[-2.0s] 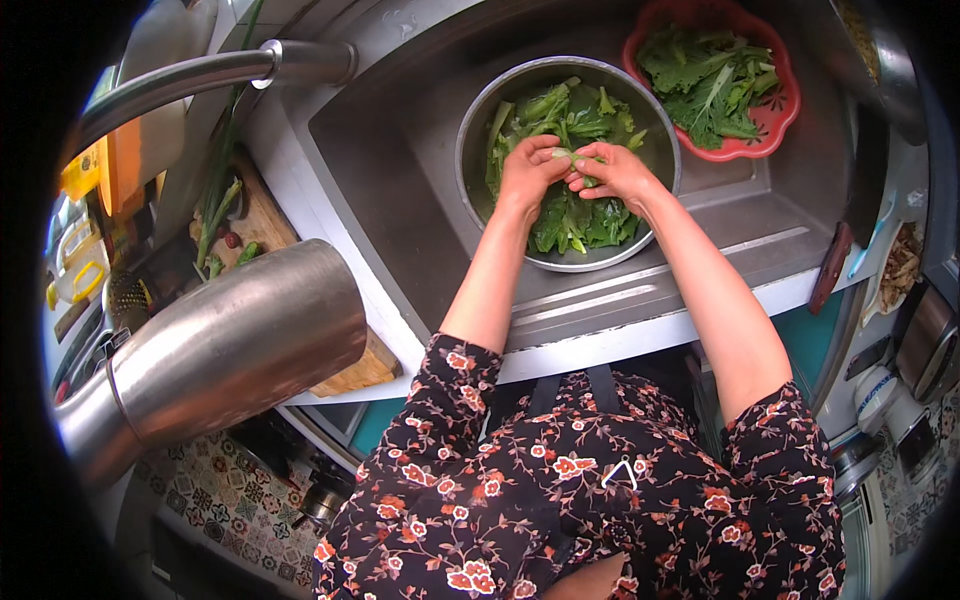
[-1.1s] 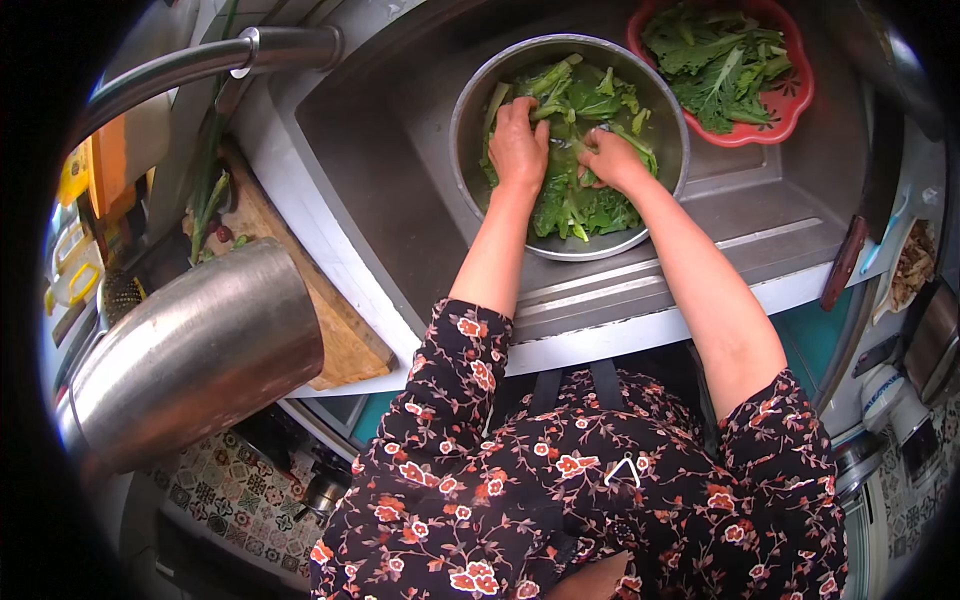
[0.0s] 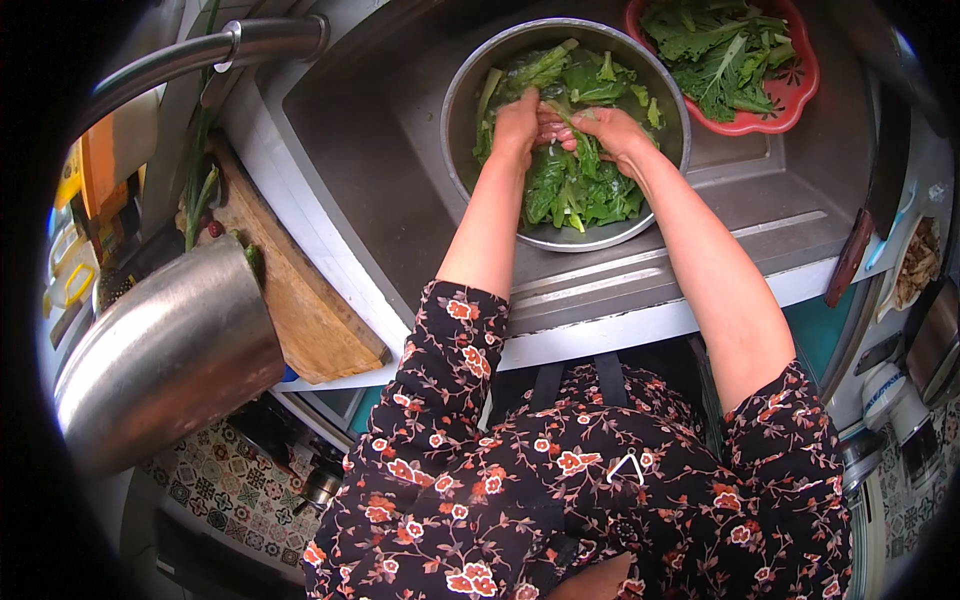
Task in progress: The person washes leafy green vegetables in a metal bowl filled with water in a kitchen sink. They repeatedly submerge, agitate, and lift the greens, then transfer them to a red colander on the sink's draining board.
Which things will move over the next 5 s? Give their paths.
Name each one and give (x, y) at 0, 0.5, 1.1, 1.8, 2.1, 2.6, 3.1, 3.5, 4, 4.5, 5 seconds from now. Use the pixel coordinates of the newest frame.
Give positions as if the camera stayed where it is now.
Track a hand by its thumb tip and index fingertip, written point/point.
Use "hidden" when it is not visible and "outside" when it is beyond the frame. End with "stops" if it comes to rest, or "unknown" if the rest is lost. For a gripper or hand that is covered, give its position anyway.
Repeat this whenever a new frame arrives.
bunch of leafy greens: (585, 147) (587, 145) (597, 147) (609, 128) (587, 129) (590, 150) (595, 120) (584, 136) (591, 141) (591, 133) (588, 153)
left hand: (543, 92)/(556, 110) (571, 133)/(566, 130) (569, 143)/(565, 151) (548, 122)/(550, 131) (549, 111)/(545, 127) (546, 78)/(538, 62) (541, 98)/(553, 104) (566, 141)/(575, 139) (551, 113)/(544, 100) (547, 120)/(549, 102) (575, 150)/(576, 160)
right hand: (572, 118)/(566, 126) (567, 119)/(572, 114) (589, 101)/(589, 102) (591, 88)/(583, 90) (566, 127)/(562, 121) (572, 134)/(577, 119) (585, 89)/(571, 83) (574, 109)/(582, 105) (578, 112)/(580, 109) (566, 95)/(569, 105) (576, 102)/(575, 116)

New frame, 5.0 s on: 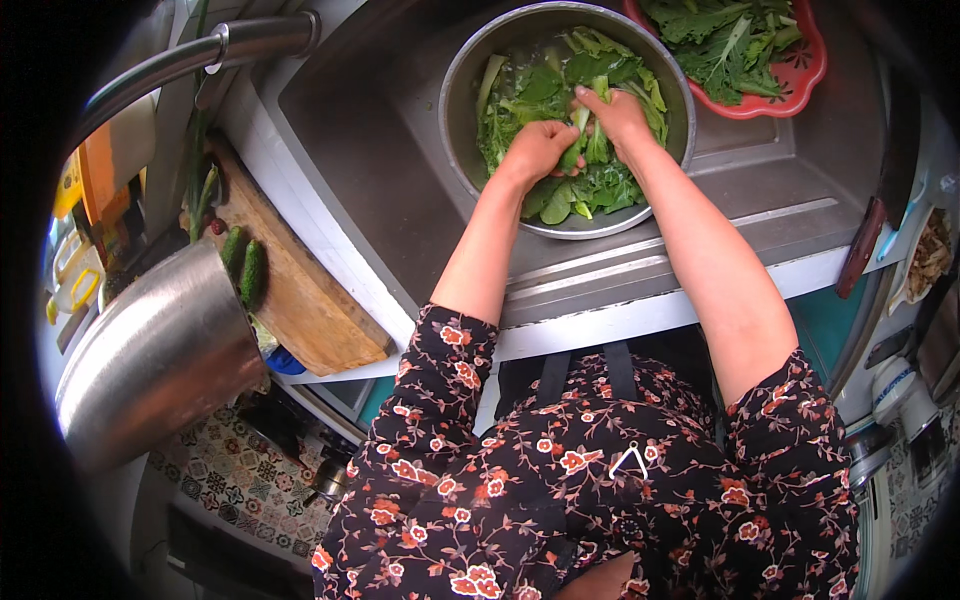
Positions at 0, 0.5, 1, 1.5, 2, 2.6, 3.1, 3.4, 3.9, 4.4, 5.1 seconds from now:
bunch of leafy greens: (593, 138) (592, 139) (587, 117) (593, 126) (581, 130) (594, 135) (593, 137) (587, 132) (586, 122) (596, 139) (594, 139)
left hand: (579, 135)/(580, 146) (525, 96)/(511, 93) (567, 137)/(561, 121) (545, 121)/(539, 124) (541, 109)/(538, 103) (566, 137)/(557, 132) (550, 173)/(539, 161) (488, 97)/(478, 83) (512, 100)/(511, 93) (572, 125)/(560, 131) (558, 85)/(535, 77)
right hand: (579, 86)/(579, 101) (573, 117)/(579, 111) (564, 81)/(567, 86) (571, 90)/(567, 90) (560, 98)/(565, 82) (577, 93)/(586, 87) (585, 79)/(591, 79) (564, 111)/(569, 93) (551, 93)/(545, 73) (581, 87)/(588, 81) (572, 101)/(576, 91)

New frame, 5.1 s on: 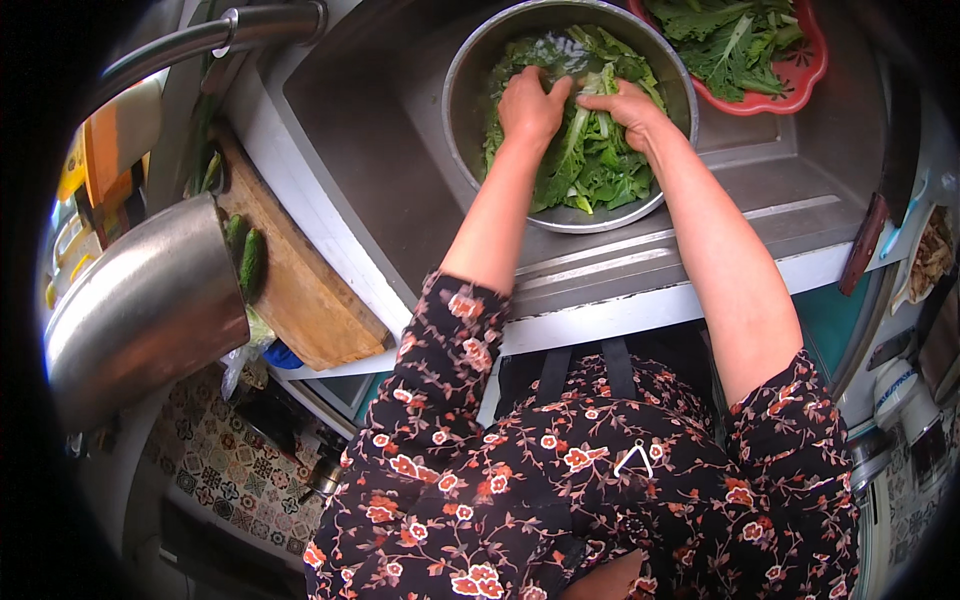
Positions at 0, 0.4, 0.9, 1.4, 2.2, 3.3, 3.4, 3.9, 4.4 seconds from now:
bunch of leafy greens: (597, 135) (612, 133) (596, 138) (616, 143) (622, 120) (610, 142) (606, 143) (618, 143) (621, 129)
left hand: (562, 80)/(539, 73) (549, 91)/(543, 84) (528, 75)/(523, 84) (546, 98)/(520, 89) (564, 125)/(561, 110) (554, 138)/(554, 122) (543, 158)/(541, 135) (534, 87)/(521, 86) (536, 72)/(570, 78)
right hand: (576, 96)/(580, 87) (598, 77)/(595, 76) (548, 102)/(563, 81) (586, 95)/(590, 82) (587, 42)/(595, 44) (594, 73)/(598, 71) (595, 74)/(596, 71) (590, 82)/(588, 76) (556, 73)/(553, 58)

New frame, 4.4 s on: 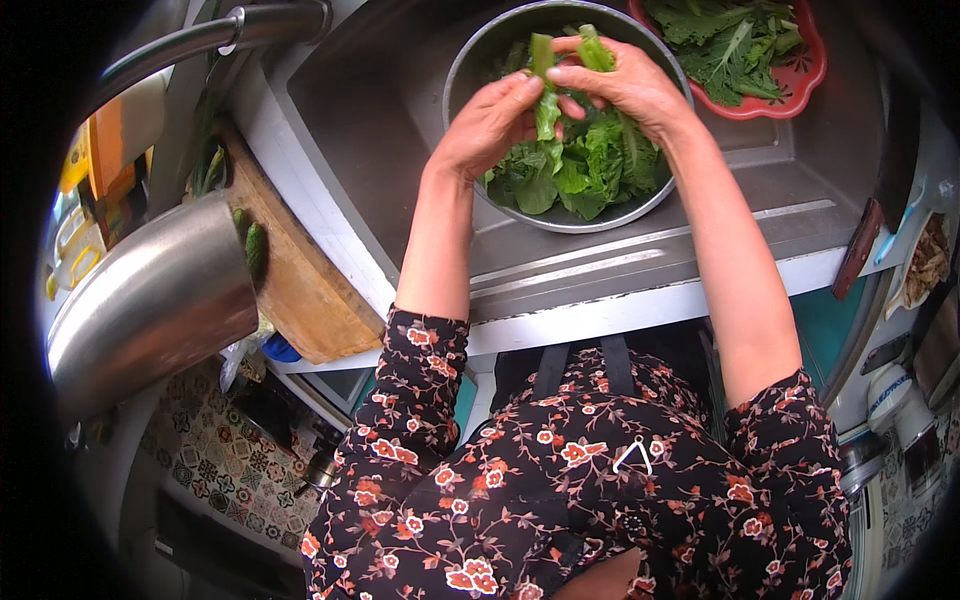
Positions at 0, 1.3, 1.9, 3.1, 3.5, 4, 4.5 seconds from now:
bunch of leafy greens: (618, 132) (593, 148) (597, 145) (599, 147) (605, 150) (610, 141) (601, 165)
left hand: (536, 74)/(569, 81) (576, 110)/(582, 113) (566, 120)/(565, 126) (558, 153)/(548, 141) (576, 88)/(570, 70) (554, 115)/(552, 107) (552, 139)/(553, 133)
right hand: (555, 76)/(554, 61) (578, 76)/(581, 86) (579, 82)/(586, 79) (593, 74)/(596, 70) (593, 91)/(598, 86) (592, 92)/(586, 75) (570, 146)/(580, 130)

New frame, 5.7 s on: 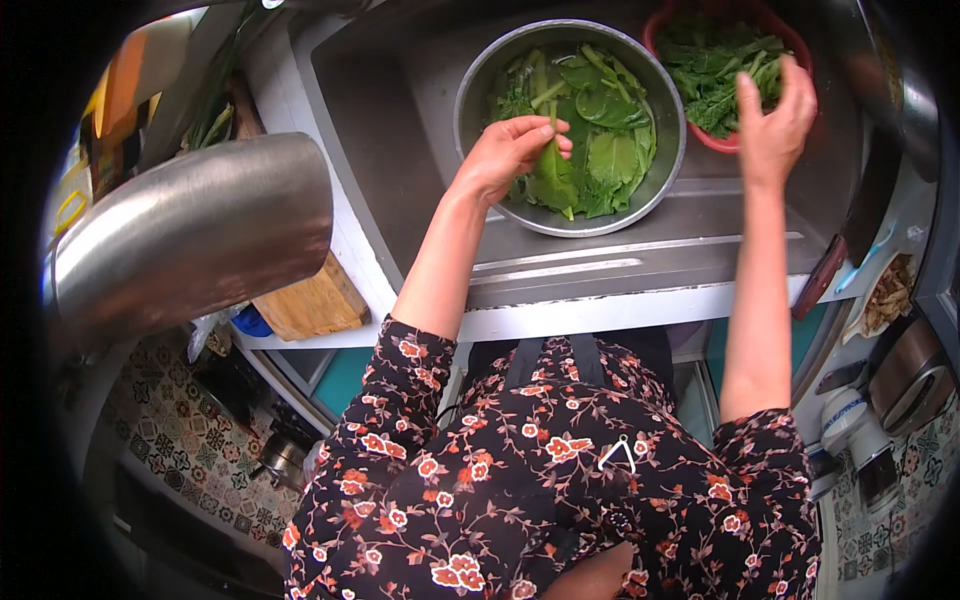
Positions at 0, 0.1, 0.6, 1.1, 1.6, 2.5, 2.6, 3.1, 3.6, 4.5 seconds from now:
bunch of leafy greens: (554, 168) (565, 165) (573, 165) (584, 146) (571, 113) (595, 166) (604, 162) (611, 159) (607, 148) (597, 160)
left hand: (553, 127)/(564, 127) (568, 127)/(577, 129) (582, 139)/(581, 140) (552, 112)/(539, 113) (532, 110)/(529, 101) (586, 152)/(584, 163) (576, 140)/(570, 148) (544, 111)/(536, 114) (578, 127)/(572, 118) (588, 157)/(585, 166)
right hand: (742, 69)/(773, 59) (619, 104)/(625, 91) (583, 110)/(575, 114) (589, 103)/(580, 118) (564, 102)/(565, 81) (589, 105)/(587, 110) (593, 103)/(590, 111) (590, 113)/(593, 116) (579, 103)/(576, 89) (605, 95)/(595, 100)

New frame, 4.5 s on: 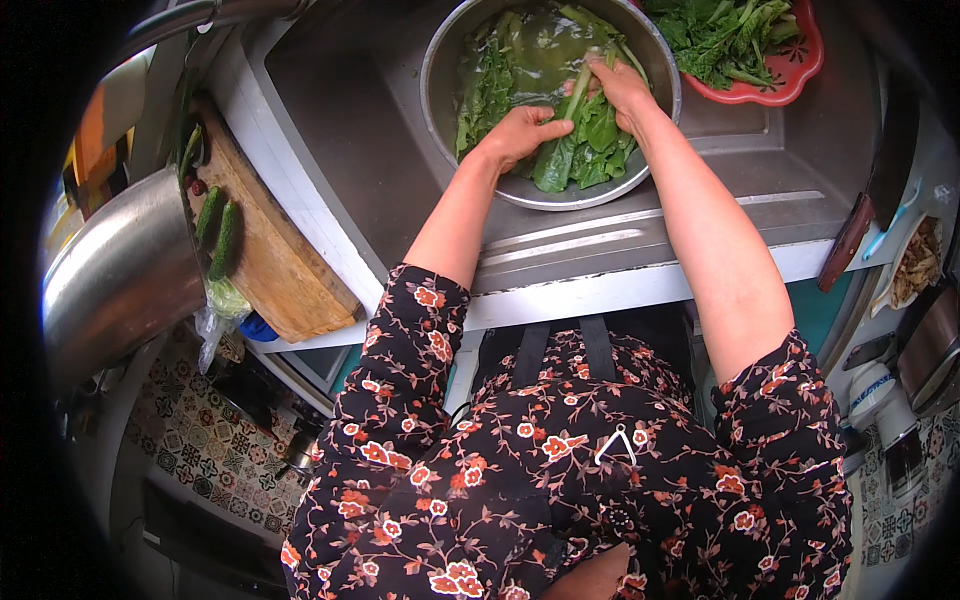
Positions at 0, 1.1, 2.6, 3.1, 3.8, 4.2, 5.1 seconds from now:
left hand: (574, 125)/(573, 135) (518, 70)/(515, 71) (546, 94)/(553, 95) (573, 101)/(572, 121) (530, 72)/(509, 67) (531, 61)/(510, 47) (562, 108)/(560, 111)
right hand: (584, 57)/(576, 64) (561, 58)/(561, 62) (577, 57)/(581, 58) (575, 67)/(576, 73) (575, 93)/(582, 82) (566, 103)/(570, 98) (573, 62)/(574, 63)

